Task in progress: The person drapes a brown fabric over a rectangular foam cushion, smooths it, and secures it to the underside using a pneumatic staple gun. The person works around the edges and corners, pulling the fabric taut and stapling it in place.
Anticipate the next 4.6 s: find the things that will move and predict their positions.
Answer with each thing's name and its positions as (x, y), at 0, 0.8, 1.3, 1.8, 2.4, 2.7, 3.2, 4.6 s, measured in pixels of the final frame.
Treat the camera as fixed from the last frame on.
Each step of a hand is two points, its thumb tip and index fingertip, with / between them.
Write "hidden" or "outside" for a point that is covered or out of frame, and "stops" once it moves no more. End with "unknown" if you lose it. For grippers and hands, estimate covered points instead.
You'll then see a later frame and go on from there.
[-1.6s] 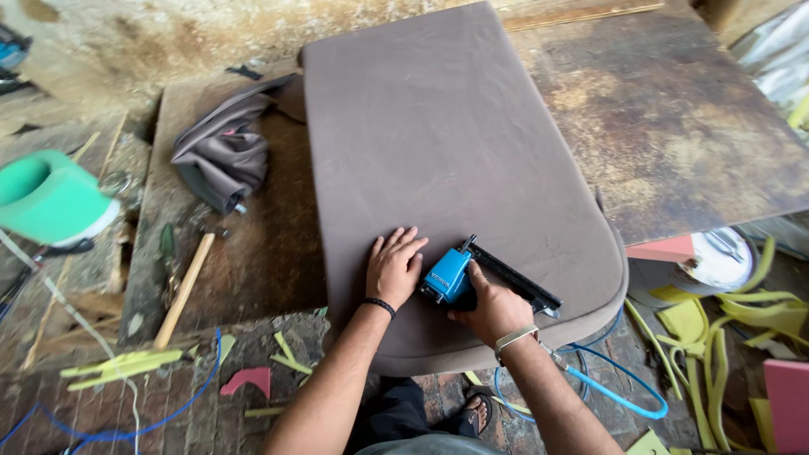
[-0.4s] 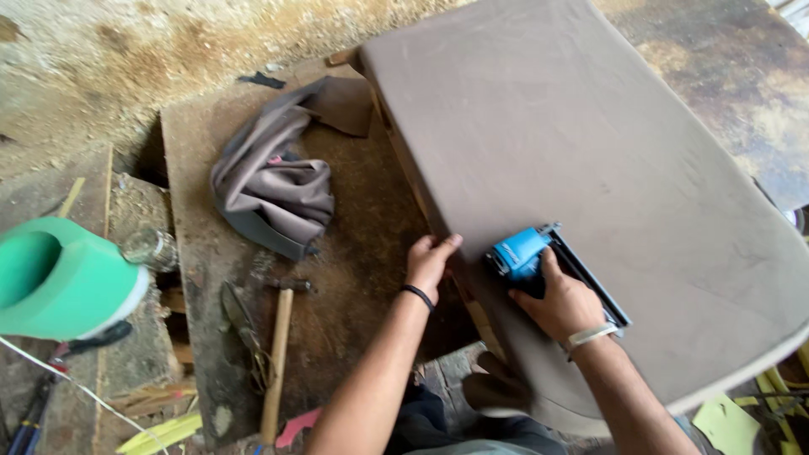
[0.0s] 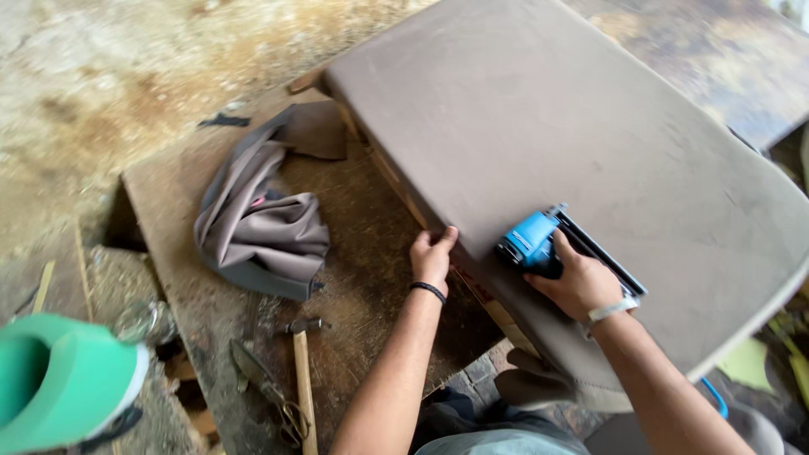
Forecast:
blue pneumatic staple gun: (559, 253) (654, 215) (615, 199) (607, 197) (630, 201) (637, 206) (638, 161) hidden
brass-handled scissors: (268, 392) (268, 392) (268, 392) (268, 392) (250, 367) (250, 358) (516, 232) hidden
brown upholstered box stool: (657, 436) (657, 436) (657, 436) (657, 436) (657, 436) (657, 436) (657, 436) outside
left hand: (453, 226)/(449, 233) (552, 275)/(543, 262) unknown
right hand: (526, 280)/(557, 227) (618, 246)/(626, 209) (588, 234)/(593, 204) (595, 233)/(597, 208) (630, 237)/(629, 210) (636, 241)/(630, 211) (623, 188)/(617, 157) outside

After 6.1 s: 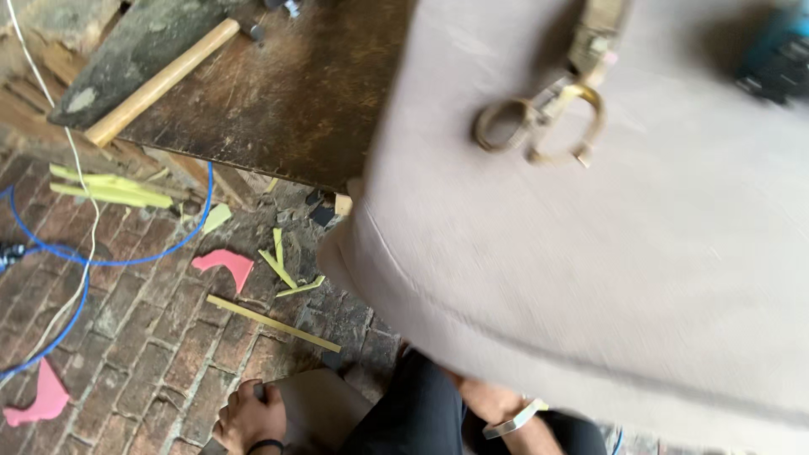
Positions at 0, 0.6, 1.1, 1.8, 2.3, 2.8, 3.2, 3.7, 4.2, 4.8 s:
blue pneumatic staple gun: (776, 61) (776, 61) (776, 61) (776, 61) (776, 61) (776, 61) (776, 61) outside outside (646, 437)
brown fabric-covered cushion: (594, 202) (594, 202) (777, 261) (798, 281) (782, 325) (761, 345) (799, 226) (723, 171) (733, 228) (709, 238)
brown upholstered box stool: (313, 412) outside stops
left hand: (271, 379)/(255, 375) (479, 393)/(486, 382) (528, 381)/(524, 375) (567, 410)/(589, 405) (581, 373)/(612, 382) (556, 378)/(582, 383) (535, 363)/(552, 357) (562, 370)/(581, 362) (553, 364)/(576, 358) (541, 352)/(568, 346)
right hand: (449, 354)/(447, 340) outside/(652, 452) (589, 414)/(600, 404) outside/(733, 426) outside/(733, 438) (635, 434)/(611, 396) outside/(599, 399) (750, 120)/outside outside (601, 454)/(616, 436)

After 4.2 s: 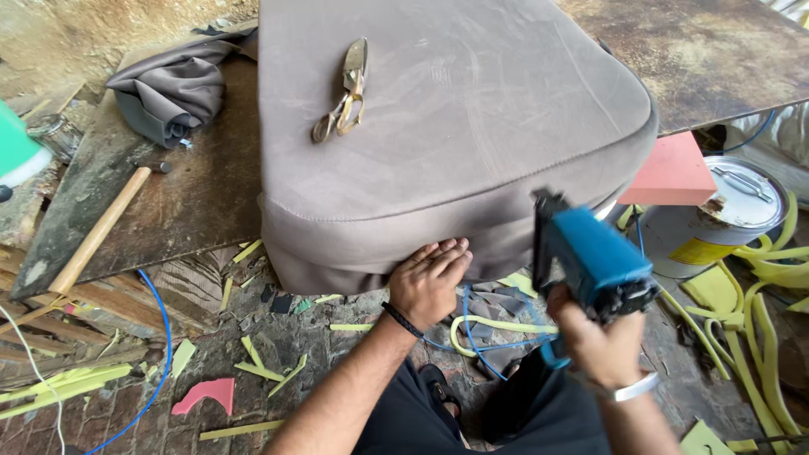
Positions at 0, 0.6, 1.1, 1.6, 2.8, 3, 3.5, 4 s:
blue pneumatic staple gun: (588, 265) (523, 273) (489, 279) (521, 292) (602, 93) stops
brown fabric-covered cushion: (449, 120) (447, 131) (448, 125) (444, 116) (548, 114) (540, 115) (553, 129) (542, 122)
left hand: (450, 264)/(464, 253) (443, 263)/(458, 250) (444, 260)/(451, 255) (390, 280)/(395, 267) (475, 297)/(473, 270) (468, 289)/(462, 283) (501, 234)/(498, 242) (472, 279)/(481, 275)
right hand: (551, 290)/(553, 279) (503, 298)/(508, 283) (475, 306)/(485, 305) (517, 309)/(519, 268) (560, 199)/(576, 161) (519, 307)/(533, 264) (552, 254)/(542, 239) (518, 294)/(495, 276)

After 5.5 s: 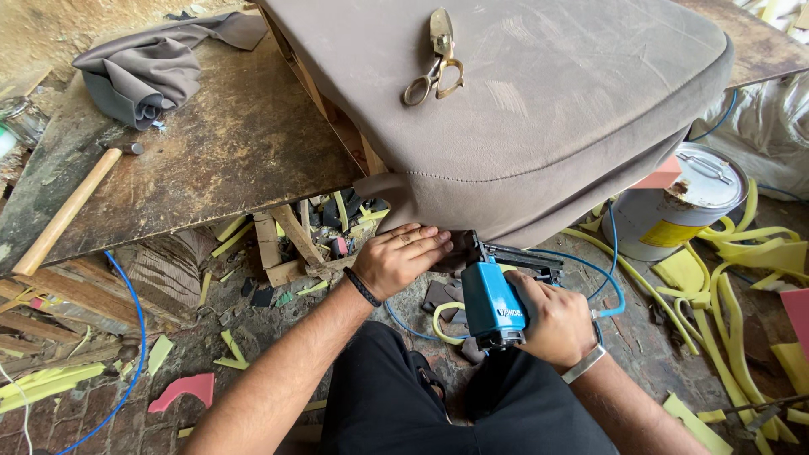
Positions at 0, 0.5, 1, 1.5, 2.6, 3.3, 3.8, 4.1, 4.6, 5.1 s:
blue pneumatic staple gun: (503, 293) (487, 288) (575, 306) (618, 303) (523, 333) (326, 258) (262, 157) (265, 164) (265, 161) (378, 300)
strip of metal staples: hidden hidden hidden hidden hidden hidden (147, 117) (149, 135) (154, 169) (282, 281)
left hand: (434, 248)/(445, 247) (422, 248)/(434, 250) (480, 248)/(490, 229) (505, 293)/(501, 265) (468, 434)/(451, 382) (241, 252)/(240, 247) (188, 141)/(171, 129) (177, 113)/(161, 115) (139, 190)/(125, 181) (263, 324)/(252, 317)
right hand: (508, 328)/(512, 268) (503, 326)/(499, 269) (544, 324)/(552, 315) (577, 331)/(568, 300) (554, 333)/(538, 346) (328, 249)/(320, 259) (259, 153)/(263, 159) (259, 160)/(264, 169) (259, 152)/(261, 157) (385, 291)/(375, 288)

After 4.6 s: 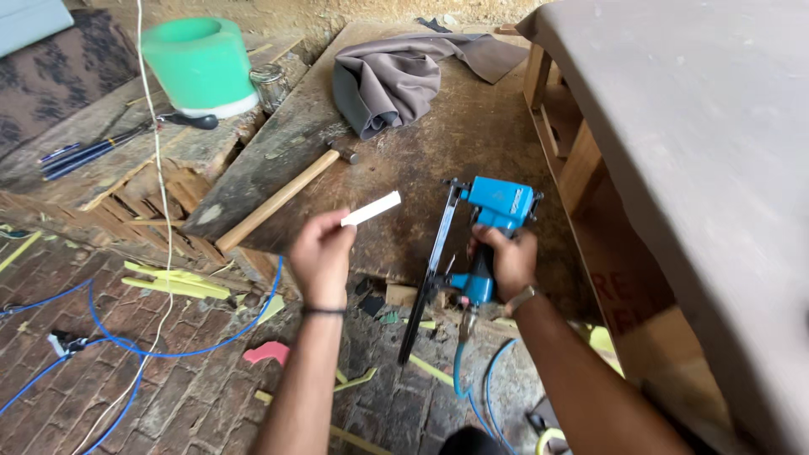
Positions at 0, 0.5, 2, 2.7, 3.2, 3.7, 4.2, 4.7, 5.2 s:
blue pneumatic staple gun: (480, 240) outside outside outside outside outside outside outside outside
brown fabric-covered cushion: (695, 183) (695, 183) (695, 183) outside outside outside outside outside outside
strip of metal staples: (372, 209) outside hidden hidden hidden hidden hidden hidden hidden
left hand: (349, 223)/(342, 210) outside outside outside outside outside outside outside outside
right hand: (477, 226)/(475, 230) outside outside outside outside outside outside outside outside

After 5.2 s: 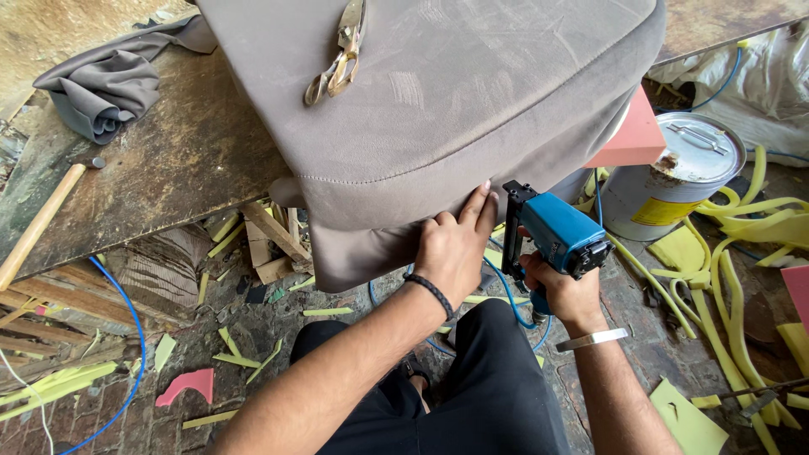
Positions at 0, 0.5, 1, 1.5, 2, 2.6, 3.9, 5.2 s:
blue pneumatic staple gun: (551, 234) (546, 220) (586, 210) (456, 78) (625, 36) (625, 36) (625, 36) (501, 261)
brown fabric-covered cushion: (436, 101) (429, 99) (427, 75) (427, 75) (433, 71) (484, 66) (450, 52) (457, 45)
left hand: (462, 250)/(486, 194) (468, 257)/(487, 199) (455, 263)/(461, 245) (352, 255)/(329, 223) (288, 140)/(298, 140) (449, 163)/(423, 149) (479, 208)/(463, 198) (454, 177)/(431, 151)
right hand: (524, 261)/(523, 232) (525, 248)/(522, 218) (555, 236)/(557, 213) (406, 142)/(398, 55) (371, 173)/(375, 135) (623, 110)/(610, 93) (512, 254)/(494, 225) (515, 302)/(509, 233)

